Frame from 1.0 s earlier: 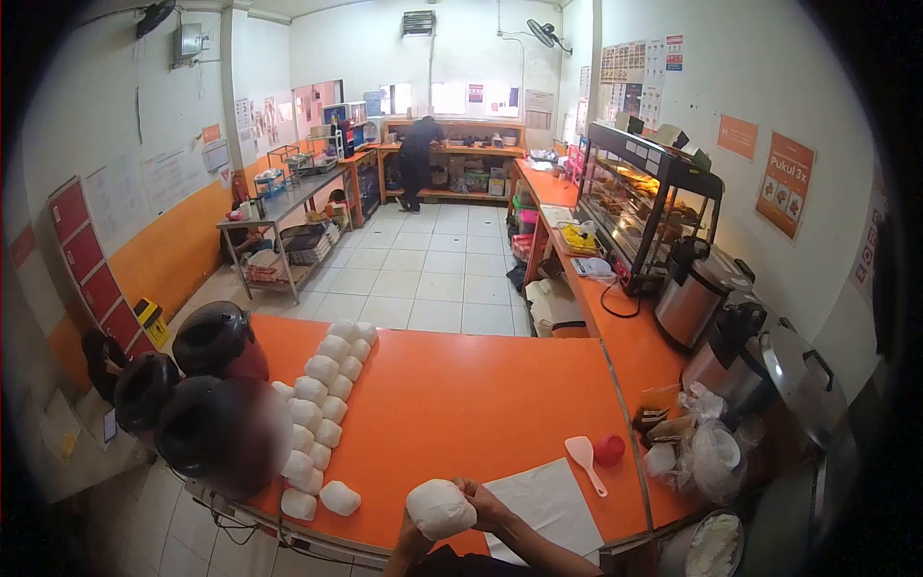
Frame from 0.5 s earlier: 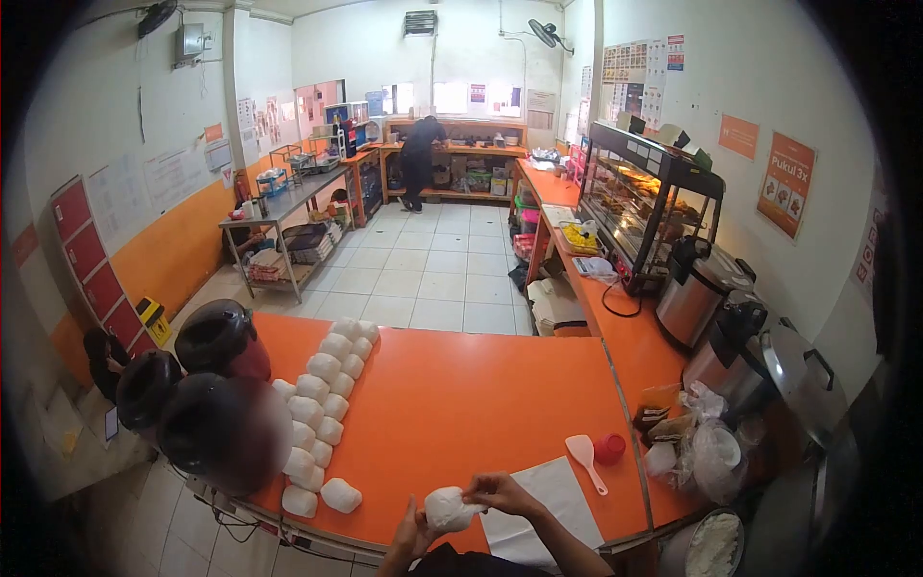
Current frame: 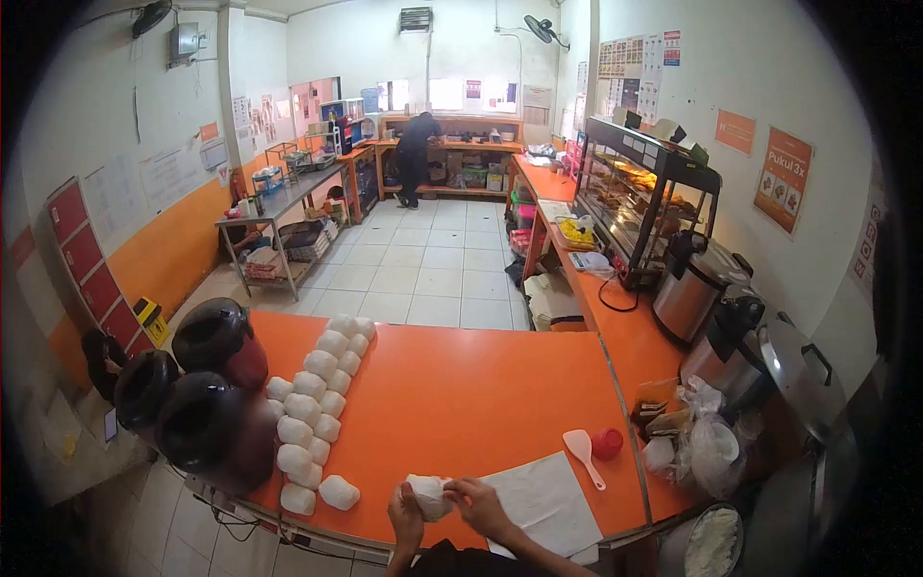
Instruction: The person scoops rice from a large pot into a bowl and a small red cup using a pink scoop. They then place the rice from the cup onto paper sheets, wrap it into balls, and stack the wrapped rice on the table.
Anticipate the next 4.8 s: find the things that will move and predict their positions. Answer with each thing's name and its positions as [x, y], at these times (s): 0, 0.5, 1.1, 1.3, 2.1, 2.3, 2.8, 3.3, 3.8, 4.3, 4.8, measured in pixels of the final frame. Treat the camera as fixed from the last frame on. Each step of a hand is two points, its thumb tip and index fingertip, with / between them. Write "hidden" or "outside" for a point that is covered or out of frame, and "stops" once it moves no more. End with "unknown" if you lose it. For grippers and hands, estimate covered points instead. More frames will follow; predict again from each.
paper-wrapped rice ball: [428, 496] [438, 491] [440, 507] [440, 514] [437, 522] [439, 524] [431, 526] [431, 510] [432, 508] [400, 423] [316, 351]
paper-wrapped rice ball: [339, 492] [339, 492] [339, 492] [339, 492] [344, 489] [347, 488] [354, 479] [280, 347] [293, 371] [282, 359] [282, 359]
left hand: [403, 485]/[421, 487] [424, 483]/[421, 476] [434, 500]/[424, 497] [431, 505]/[421, 507] [368, 502]/[326, 480] [369, 493]/[334, 481] [376, 491]/[354, 468] [294, 347]/[275, 342] [287, 361]/[277, 363] [392, 399]/[400, 402] [316, 347]/[316, 352]
right hand: [441, 499]/[446, 488] [433, 493]/[441, 484] [443, 497]/[432, 501] [439, 503]/[431, 508] [434, 510]/[429, 516] [434, 515]/[432, 522] [422, 517]/[426, 523] [417, 494]/[420, 501] [414, 482]/[418, 491] [396, 423]/[399, 415] [406, 414]/[407, 409]

